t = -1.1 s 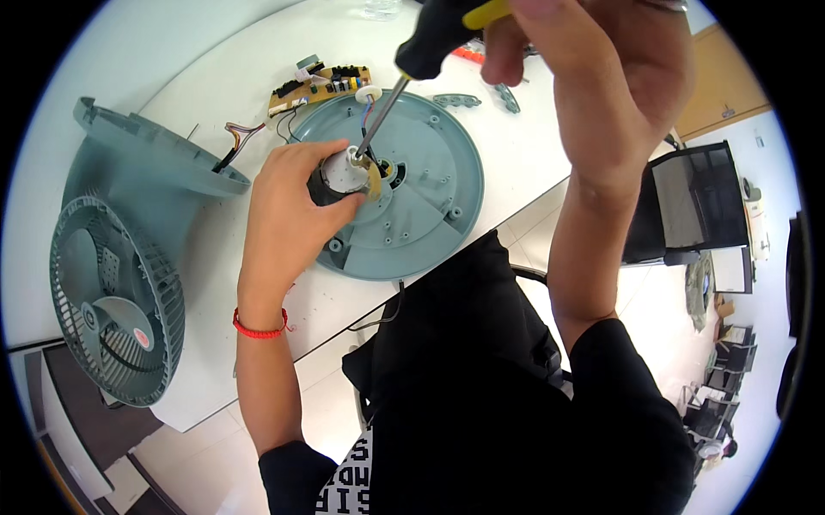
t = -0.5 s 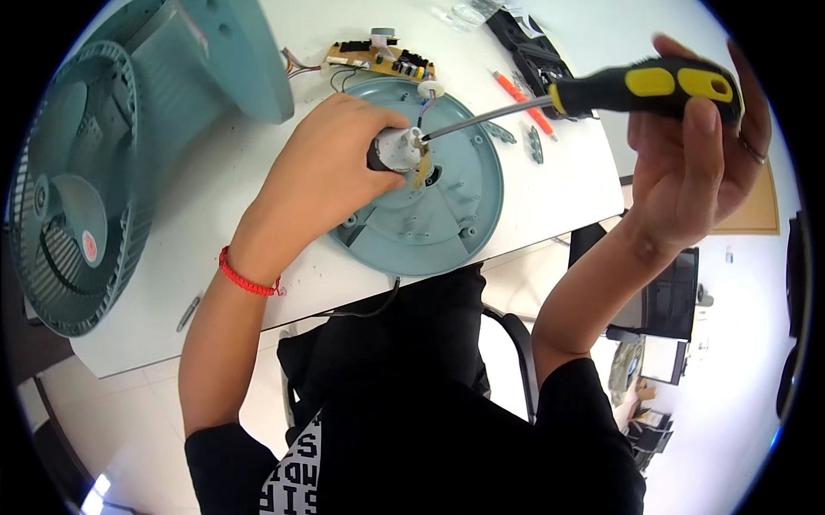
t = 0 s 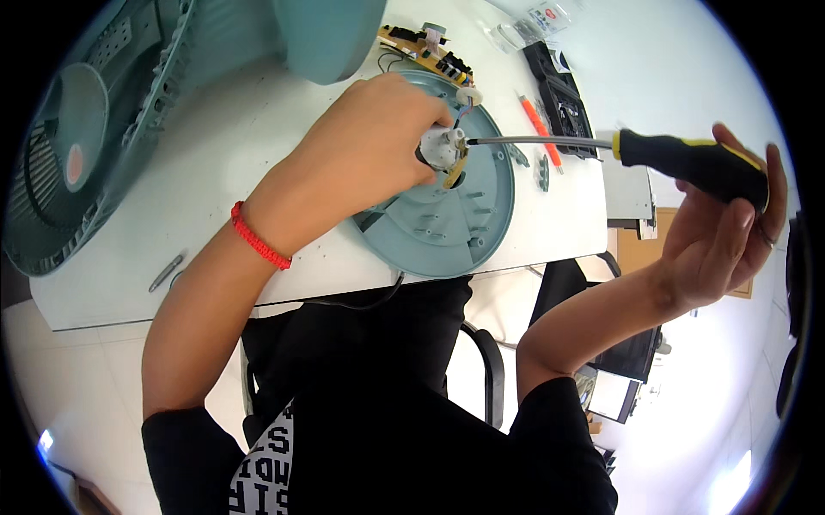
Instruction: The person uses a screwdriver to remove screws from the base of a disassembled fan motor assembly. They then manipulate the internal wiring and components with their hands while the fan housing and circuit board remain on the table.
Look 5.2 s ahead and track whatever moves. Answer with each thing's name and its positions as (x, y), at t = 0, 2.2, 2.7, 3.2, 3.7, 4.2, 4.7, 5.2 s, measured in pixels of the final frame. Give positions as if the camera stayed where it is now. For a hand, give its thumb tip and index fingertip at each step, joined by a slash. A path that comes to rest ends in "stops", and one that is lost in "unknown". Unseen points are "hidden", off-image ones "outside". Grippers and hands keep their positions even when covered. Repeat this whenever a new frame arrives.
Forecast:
black and yellow screwdriver: (629, 148) (623, 79) (634, 93) (632, 114) (629, 139) (625, 148) (619, 154) (615, 148)

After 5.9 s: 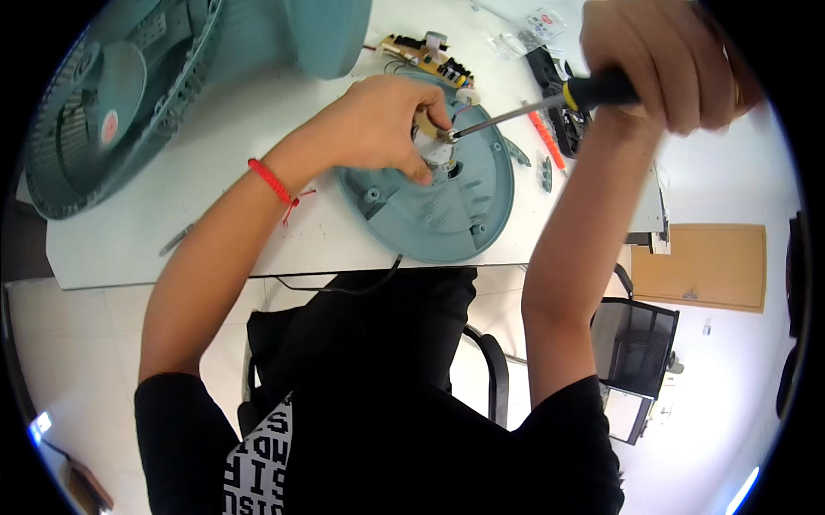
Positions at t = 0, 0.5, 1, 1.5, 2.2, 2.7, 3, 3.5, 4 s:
black and yellow screwdriver: (580, 93) (594, 116) (602, 91) (575, 104) (555, 53) (571, 65) (596, 128) (692, 137) (621, 135)
small round motor with link arm: (433, 143) (432, 144) (427, 142) (437, 143) (446, 152) stops
left hand: (419, 174)/(430, 127) (420, 177)/(430, 130) (415, 177)/(430, 130) (421, 178)/(453, 113) (424, 187)/(460, 127) (418, 184)/(446, 133) (424, 186)/(462, 126) (428, 191)/(463, 117) (431, 191)/(439, 139)

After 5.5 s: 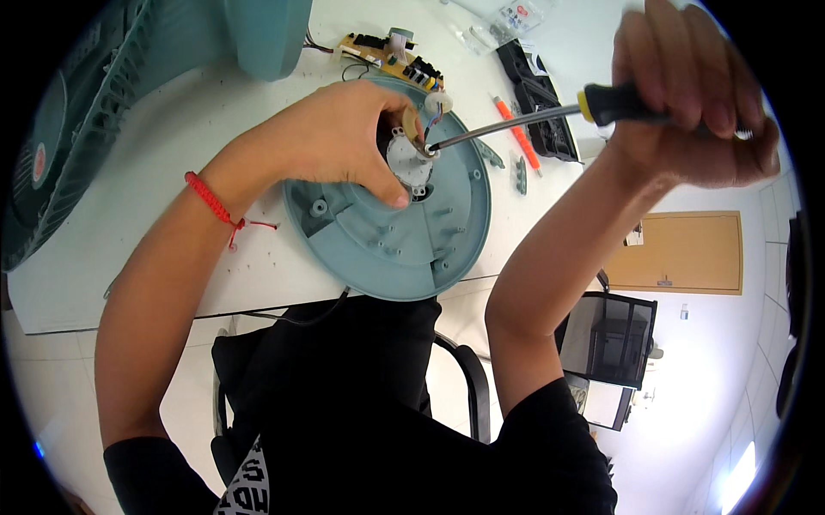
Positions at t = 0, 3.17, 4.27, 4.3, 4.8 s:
black and yellow screwdriver: (597, 104) (593, 87) (637, 99) (641, 100) (650, 159)
small round motor with link arm: (407, 158) (413, 168) (389, 138) (390, 136) (380, 136)
left hand: (389, 199)/(398, 143) (389, 209)/(402, 146) (389, 169)/(393, 113) (392, 172)/(397, 116) (401, 179)/(404, 140)

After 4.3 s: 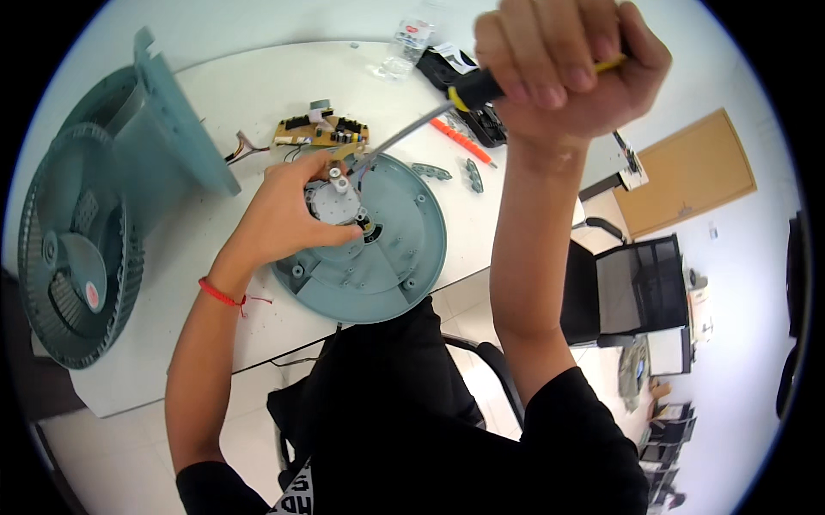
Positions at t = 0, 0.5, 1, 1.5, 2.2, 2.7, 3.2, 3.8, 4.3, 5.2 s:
black and yellow screwdriver: (467, 93) (489, 143) (569, 124) (391, 172) (401, 186) (525, 155) (507, 231) (502, 221) (487, 238) (470, 244)
small round motor with link arm: (334, 202) (326, 206) (336, 208) (333, 207) (335, 205) (329, 206) (335, 207) (333, 211) (335, 215) (345, 222)
left hand: (345, 229)/(335, 183) (353, 232)/(346, 200) (358, 239)/(348, 207) (347, 230)/(337, 197) (349, 221)/(343, 189) (351, 231)/(343, 192) (354, 236)/(343, 188) (343, 234)/(339, 194) (337, 236)/(340, 201) (347, 248)/(360, 211)
right hand: (634, 14)/(615, 68) (645, 99)/(614, 143) (511, 106)/(495, 110) (367, 183)/(367, 166) (378, 186)/(383, 174) (478, 138)/(485, 138) (648, 260)/(609, 277) (645, 246)/(604, 263) (633, 345)/(596, 322) (617, 391)/(606, 347)

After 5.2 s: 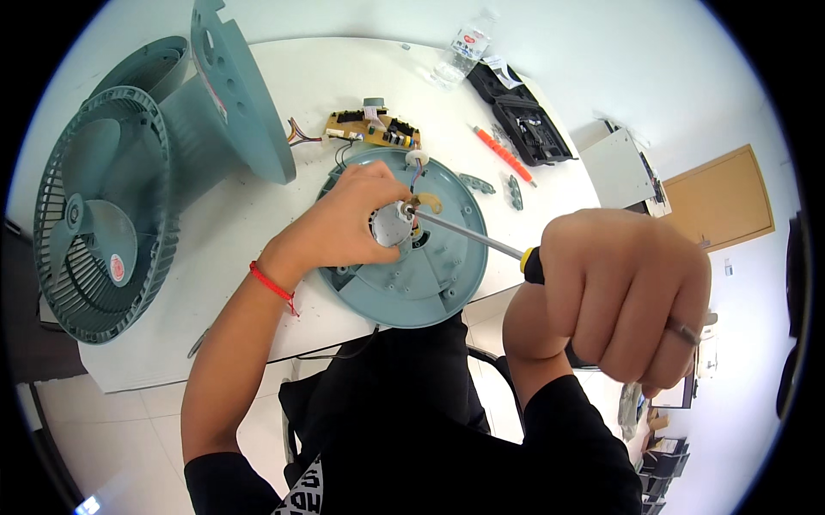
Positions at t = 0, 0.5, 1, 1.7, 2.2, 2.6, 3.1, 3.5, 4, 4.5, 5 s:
black and yellow screwdriver: (532, 264) (544, 267) (558, 272) (531, 290) (532, 316) (551, 288) (550, 287) (519, 285) (521, 287) (522, 290) (517, 269)
small round motor with link arm: (392, 223) (397, 226) (392, 224) (377, 207) (389, 233) (393, 226) (373, 200) (378, 205) (376, 214) (371, 215) (362, 205)
left hand: (391, 248)/(408, 213) (395, 252)/(409, 213) (387, 242)/(403, 211) (386, 218)/(395, 193) (383, 256)/(400, 223) (386, 252)/(401, 220) (378, 214)/(387, 190) (381, 220)/(390, 194) (375, 234)/(390, 208) (378, 224)/(384, 197) (371, 216)/(370, 186)
right hand: (645, 408)/(639, 369) (677, 406)/(640, 362) (697, 337)/(648, 353) (659, 387)/(615, 377) (609, 456)/(591, 440) (703, 380)/(636, 373) (678, 325)/(624, 363) (647, 387)/(623, 374) (673, 395)/(609, 377) (663, 331)/(605, 365) (642, 372)/(616, 344)

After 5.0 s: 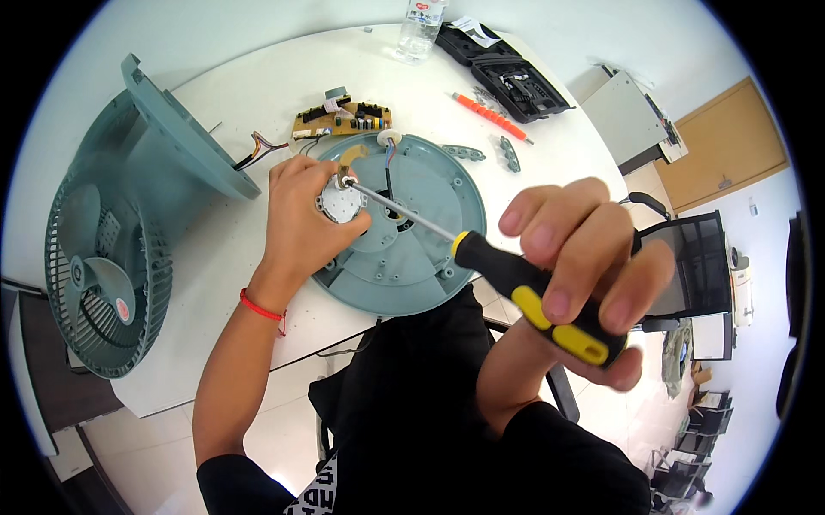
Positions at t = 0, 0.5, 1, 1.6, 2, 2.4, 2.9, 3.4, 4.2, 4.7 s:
black and yellow screwdriver: (470, 250) (513, 253) (527, 264) (546, 268) (548, 240) (542, 253) (518, 307) (536, 301) (558, 384) hidden
small round motor with link arm: (340, 200) (355, 213) (356, 214) (355, 212) (370, 213) (358, 224) (355, 236) (343, 233) (312, 217) hidden
left hand: (352, 209)/(344, 178) (362, 222)/(360, 194) (364, 216)/(362, 189) (366, 214)/(367, 182) (377, 241)/(377, 185) (366, 239)/(372, 193) (355, 247)/(356, 212) (348, 242)/(349, 206) (323, 213)/(328, 186) (355, 210)/(352, 191)
right hand: (649, 367)/(610, 333) (668, 409)/(641, 388) (703, 359)/(656, 361) (663, 312)/(651, 317) (655, 270)/(648, 265) (680, 289)/(667, 290) (666, 443)/(644, 426) (672, 407)/(620, 406) (576, 442)/(519, 429) (344, 425)/(315, 388)

